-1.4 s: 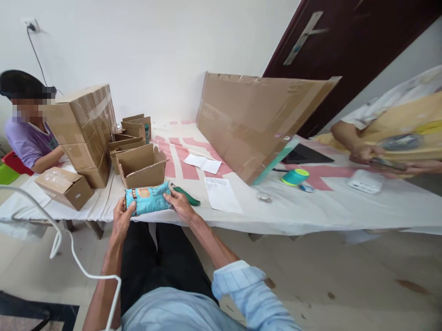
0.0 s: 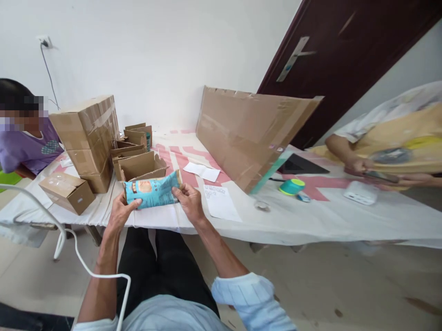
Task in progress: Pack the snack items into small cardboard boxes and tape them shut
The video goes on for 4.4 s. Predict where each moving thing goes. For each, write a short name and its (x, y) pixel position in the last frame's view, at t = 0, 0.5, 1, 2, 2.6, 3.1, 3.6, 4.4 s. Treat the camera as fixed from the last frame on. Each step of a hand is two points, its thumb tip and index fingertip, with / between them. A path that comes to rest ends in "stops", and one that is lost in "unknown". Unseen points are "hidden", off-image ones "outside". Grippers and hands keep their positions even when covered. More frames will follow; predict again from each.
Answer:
blue snack packet: (153, 191) (151, 214) (146, 216) (114, 213) (89, 199) (121, 186) (127, 180) (136, 173)
open small cardboard box: (142, 168) (142, 168) (142, 168) (141, 175) (145, 197) (153, 196) (149, 170) (150, 161)
left hand: (141, 199)/(137, 191) (144, 217)/(141, 214) (138, 219)/(135, 213) (107, 222)/(104, 217) (86, 211)/(79, 206) (118, 191)/(111, 190) unknown
right hand: (171, 188)/(179, 195) (167, 212)/(174, 217) (163, 222)/(162, 219) (163, 170)/(165, 172) (177, 194)/(177, 192) (185, 201)/(185, 199) (182, 195)/(184, 199) (179, 192)/(193, 196)

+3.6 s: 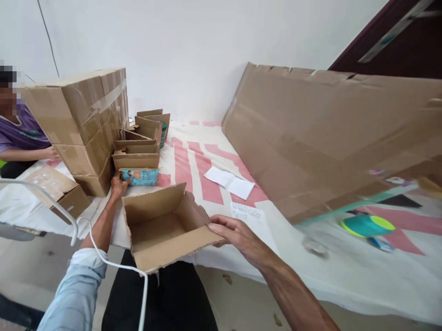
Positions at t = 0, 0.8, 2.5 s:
blue snack packet: (130, 183) (141, 172) hidden
open small cardboard box: (169, 227) (170, 211) (176, 192)
right hand: (206, 225)/(206, 227) (200, 216)/(219, 225) (204, 206)/(220, 218)

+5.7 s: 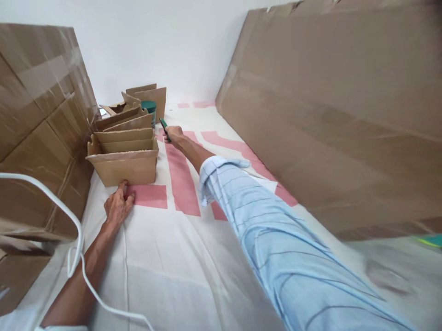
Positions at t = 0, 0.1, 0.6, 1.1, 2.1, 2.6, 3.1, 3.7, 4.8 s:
green utility knife: (165, 130) (170, 129) (188, 218) (198, 224) (201, 237) (205, 240) stops
taped small cardboard box: (21, 271) (21, 271) (21, 271) (21, 271) (21, 271) (21, 271) (21, 271) (21, 271) (82, 283)
left hand: (130, 194)/(126, 183) (130, 194)/(127, 181) (131, 190)/(124, 177) (125, 231)/(119, 208) (97, 326)/(98, 305) (102, 326)/(103, 308) (68, 330)/(71, 317) outside (26, 315)/(20, 290)
right hand: (159, 124)/(163, 128) (167, 128)/(167, 131) (194, 228)/(185, 212) (201, 234)/(198, 217) (211, 244)/(206, 230) (212, 246)/(208, 231) (214, 248)/(210, 230) (213, 246)/(209, 231) (213, 244)/(208, 230)

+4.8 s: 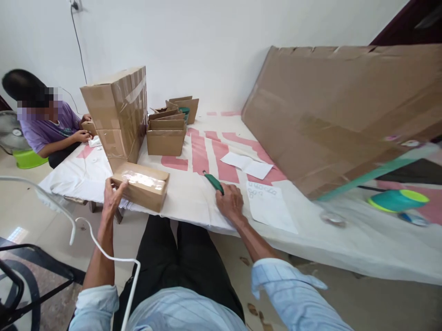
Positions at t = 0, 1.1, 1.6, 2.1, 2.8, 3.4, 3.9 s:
green utility knife: (214, 183) hidden (227, 181) stops
taped small cardboard box: (141, 186) (193, 197) (191, 196) (196, 198) stops
left hand: (124, 181)/(116, 179) (174, 215)/(162, 178) (182, 216)/(176, 178) (188, 214)/(182, 177) stops
right hand: (219, 191)/(217, 185) (226, 195)/(217, 185) (231, 177)/(226, 174) (189, 179)/(191, 185) (190, 180)/(193, 186) (192, 179)/(192, 184) (197, 177)/(200, 184)

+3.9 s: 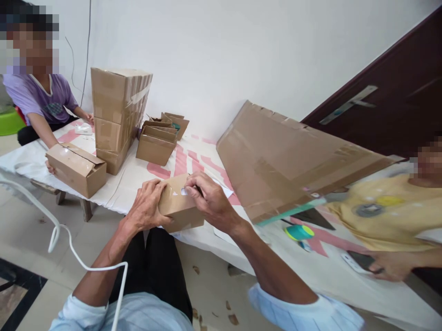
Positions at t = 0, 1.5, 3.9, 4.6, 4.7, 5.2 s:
taped small cardboard box: (181, 205) (149, 191) (148, 192) (141, 188) (138, 188) (137, 188)
small pen: (195, 188) (229, 209) (224, 208) (204, 206) (196, 204) (179, 202)
left hand: (169, 222)/(171, 186) (142, 202)/(142, 186) (140, 203)/(135, 177) (124, 198)/(121, 178) (120, 196)/(118, 179) (118, 199)/(118, 182)
right hand: (187, 187)/(189, 194) (228, 208)/(225, 209) (223, 209)/(219, 208) (200, 200)/(194, 197) (190, 199)/(185, 195) (171, 195)/(166, 187)

